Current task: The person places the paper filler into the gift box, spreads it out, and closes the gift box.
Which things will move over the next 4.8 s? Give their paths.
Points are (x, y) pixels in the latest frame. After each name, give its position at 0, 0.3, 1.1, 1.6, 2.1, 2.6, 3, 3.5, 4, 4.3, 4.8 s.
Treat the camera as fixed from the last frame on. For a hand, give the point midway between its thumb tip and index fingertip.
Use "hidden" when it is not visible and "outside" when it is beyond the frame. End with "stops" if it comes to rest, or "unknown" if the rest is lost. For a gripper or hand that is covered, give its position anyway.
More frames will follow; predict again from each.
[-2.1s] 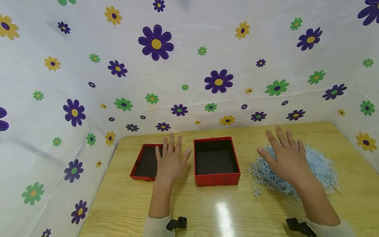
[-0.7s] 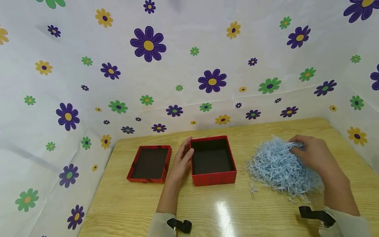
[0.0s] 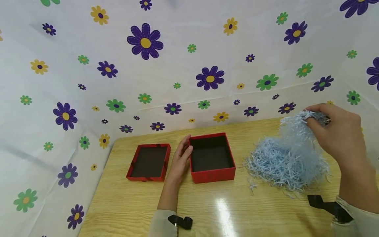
clump of light blue shredded paper: (301, 130) (301, 118) (262, 88) (220, 84) (203, 109) (208, 138) (205, 147) (209, 155) stops
right hand: (306, 114) (306, 100) (259, 70) (219, 66) (200, 93) (204, 123) (201, 136) (204, 135) (238, 122) (264, 126) (266, 136)

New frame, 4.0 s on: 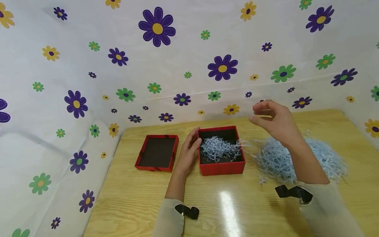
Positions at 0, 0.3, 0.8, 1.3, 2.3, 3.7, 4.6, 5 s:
clump of light blue shredded paper: hidden hidden hidden (279, 146) (295, 129) (255, 100) (217, 143) (213, 150)
right hand: (251, 115) (278, 119) (279, 130) (275, 138) (298, 116) (258, 86) (219, 135) (214, 146)

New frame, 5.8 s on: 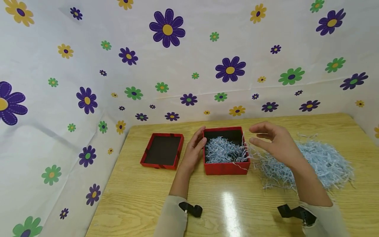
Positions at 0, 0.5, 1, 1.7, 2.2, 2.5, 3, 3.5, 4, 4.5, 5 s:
clump of light blue shredded paper: hidden hidden (318, 155) (316, 149) (319, 143) (317, 141) (303, 127) (273, 111) (242, 116) (225, 132) (224, 144)
right hand: (249, 134) (303, 128) (306, 141) (308, 135) (319, 123) (319, 117) (301, 101) (271, 86) (235, 90) (219, 108) (218, 129)

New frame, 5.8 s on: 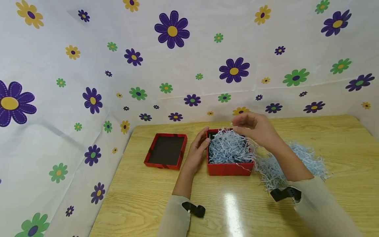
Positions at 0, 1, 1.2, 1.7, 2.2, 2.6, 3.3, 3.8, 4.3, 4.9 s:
heap of light blue shredded paper: (291, 165) (291, 165) (291, 165) (292, 170) (291, 166) (289, 149) (281, 134) (267, 129) (242, 135) (240, 150)
right hand: (235, 126) (300, 145) (296, 147) (295, 151) (297, 144) (298, 128) (290, 106) (272, 99) (238, 108) (227, 131)

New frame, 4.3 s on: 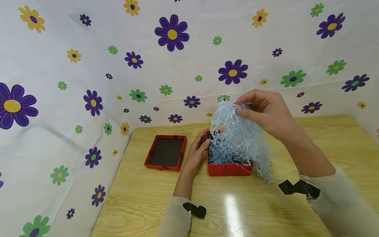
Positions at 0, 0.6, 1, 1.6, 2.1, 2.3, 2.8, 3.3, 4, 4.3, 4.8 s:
heap of light blue shredded paper: (241, 135) (239, 150) (237, 154) (236, 157) (241, 152) (241, 152) (241, 152) (242, 152) (236, 152) (234, 153) (229, 153)
right hand: (237, 108) (227, 132) (221, 142) (217, 144) (244, 134) (258, 139) (260, 155) (261, 152) (239, 138) (229, 137) (217, 137)

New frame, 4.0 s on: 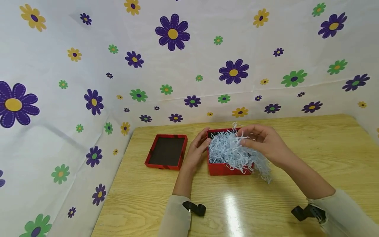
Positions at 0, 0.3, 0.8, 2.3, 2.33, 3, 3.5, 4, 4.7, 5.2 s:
heap of light blue shredded paper: (237, 151) (234, 152) (230, 152) (233, 157) (233, 157) (229, 155) (235, 153) (231, 154) (228, 150) (234, 155)
right hand: (240, 138) (229, 136) (217, 137) (224, 143) (223, 144) (215, 144) (223, 134) (223, 146) (213, 154) (221, 139)

